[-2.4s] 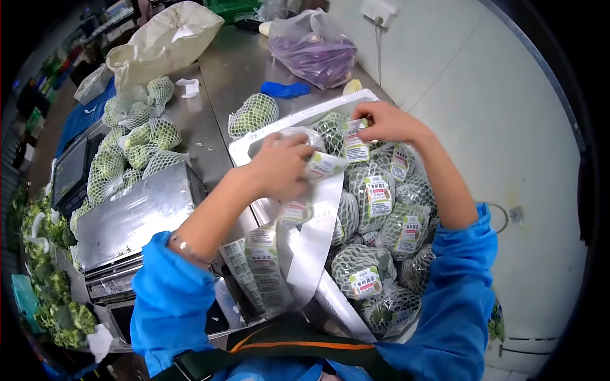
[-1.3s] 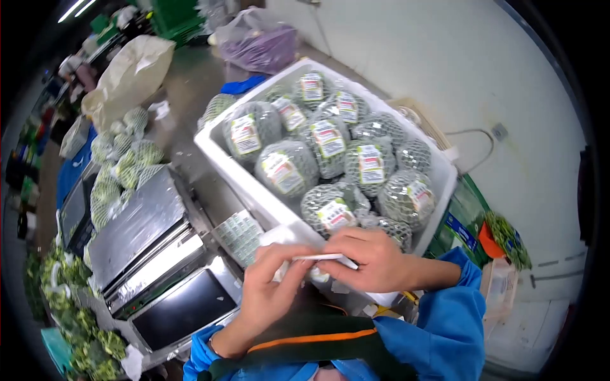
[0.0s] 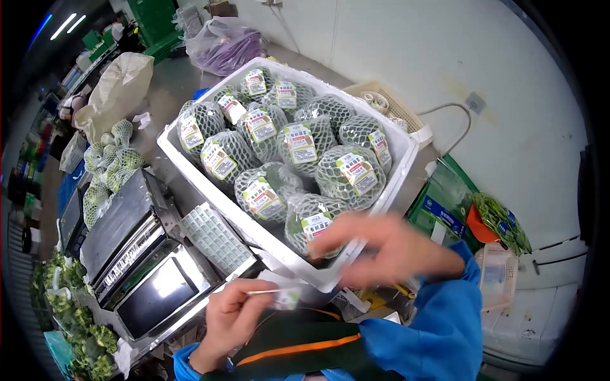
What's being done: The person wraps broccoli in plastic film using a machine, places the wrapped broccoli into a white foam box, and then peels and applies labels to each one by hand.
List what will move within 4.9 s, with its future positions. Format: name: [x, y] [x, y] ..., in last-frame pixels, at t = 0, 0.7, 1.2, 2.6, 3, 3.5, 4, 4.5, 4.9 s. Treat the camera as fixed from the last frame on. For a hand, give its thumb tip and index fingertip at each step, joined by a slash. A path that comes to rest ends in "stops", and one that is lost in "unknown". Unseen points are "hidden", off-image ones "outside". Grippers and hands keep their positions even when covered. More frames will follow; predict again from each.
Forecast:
long strip of product labels: [284, 296] [294, 154] [280, 128] outside [150, 364] [163, 352] [131, 364] hidden hidden
sheet of small green stickers: [217, 240] [217, 240] [217, 240] [217, 240] [217, 240] [217, 240] [217, 240] [226, 241] [214, 269]
white and green product label: hidden [344, 91] [325, 111] hidden hidden hidden [325, 110] stops
left hand: [264, 296]/[267, 285] [313, 151]/[315, 141] [295, 170]/[301, 159] [174, 370]/[173, 363] [155, 352]/[163, 354] [152, 344]/[162, 343] [186, 335]/[180, 330] [197, 221]/[198, 208] [169, 284]/[166, 259]
right hand: [339, 245]/[325, 230] [348, 87]/[345, 78] [332, 108]/[330, 85] [280, 148]/[290, 131] [307, 118]/[313, 107] outside outside [248, 308]/[241, 298] [183, 278]/[170, 260]

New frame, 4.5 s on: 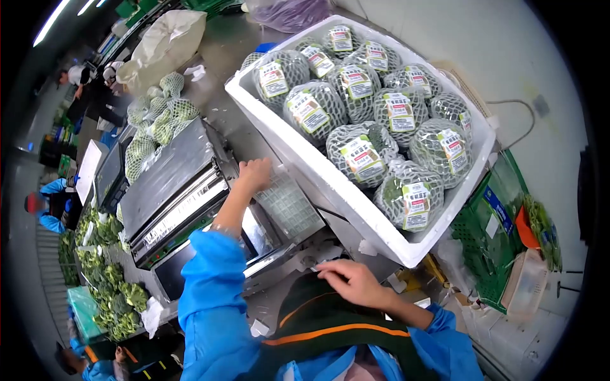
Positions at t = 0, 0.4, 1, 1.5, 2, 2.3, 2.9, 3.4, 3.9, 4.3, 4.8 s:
sheet of small green stickers: [286, 202] [265, 234] [230, 252] [249, 217] [261, 207] [263, 206] [287, 185] [284, 168] [271, 153] [273, 143] [281, 188]
left hand: [265, 177]/[267, 163] [245, 251]/[248, 221] [205, 232]/[207, 224] [220, 186]/[225, 175] [221, 179]/[227, 168] [223, 175]/[225, 168] [247, 151]/[244, 147] [265, 144]/[258, 138] [233, 126]/[224, 102] [236, 126]/[229, 111] [248, 154]/[247, 151]
right hand: [327, 279]/[320, 268] [271, 245]/[259, 223] [217, 238]/[210, 219] [318, 90]/[331, 79] [290, 63]/[299, 64] [326, 34]/[331, 29] [251, 87]/[254, 87] [274, 92]/[269, 88] [356, 37]/[361, 34] [287, 93]/[277, 75] [292, 142]/[290, 132]

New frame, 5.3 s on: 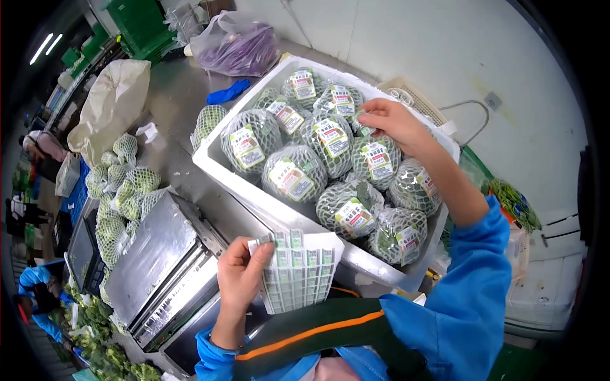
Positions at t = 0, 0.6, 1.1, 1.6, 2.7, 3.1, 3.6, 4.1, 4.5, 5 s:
sheet of small green stickers: [297, 271] [311, 261] [327, 287] [349, 294] [369, 266] [355, 262] [367, 242] [376, 279] [388, 292] [388, 288]
left hand: [269, 246]/[267, 249] [287, 254]/[287, 237] [318, 274]/[313, 260] [329, 273]/[332, 261] [367, 238]/[366, 204] [371, 227]/[370, 195] [345, 230]/[336, 206] [356, 258]/[351, 252] [369, 274]/[366, 272] [377, 272]/[371, 271]
right hand: [359, 121]/[357, 121] [358, 94]/[360, 83] [338, 275]/[332, 263] [388, 201]/[387, 199] [390, 203]/[390, 197] [414, 182]/[413, 182] [417, 129]/[413, 117] [408, 263]/[403, 260] [420, 279]/[418, 273] [438, 239]/[444, 226]

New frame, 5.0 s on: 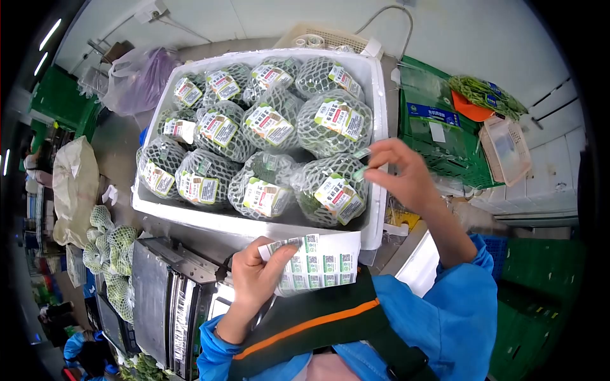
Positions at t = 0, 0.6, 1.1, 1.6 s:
sheet of small green stickers: [316, 263] [327, 248] [286, 246] [253, 241]
left hand: [291, 250]/[288, 250] [302, 234]/[302, 224] [257, 220]/[259, 223] [201, 202]/[203, 206]
right hand: [369, 179]/[370, 160] [369, 86]/[372, 82] [329, 179]/[324, 168] [359, 86]/[354, 83]

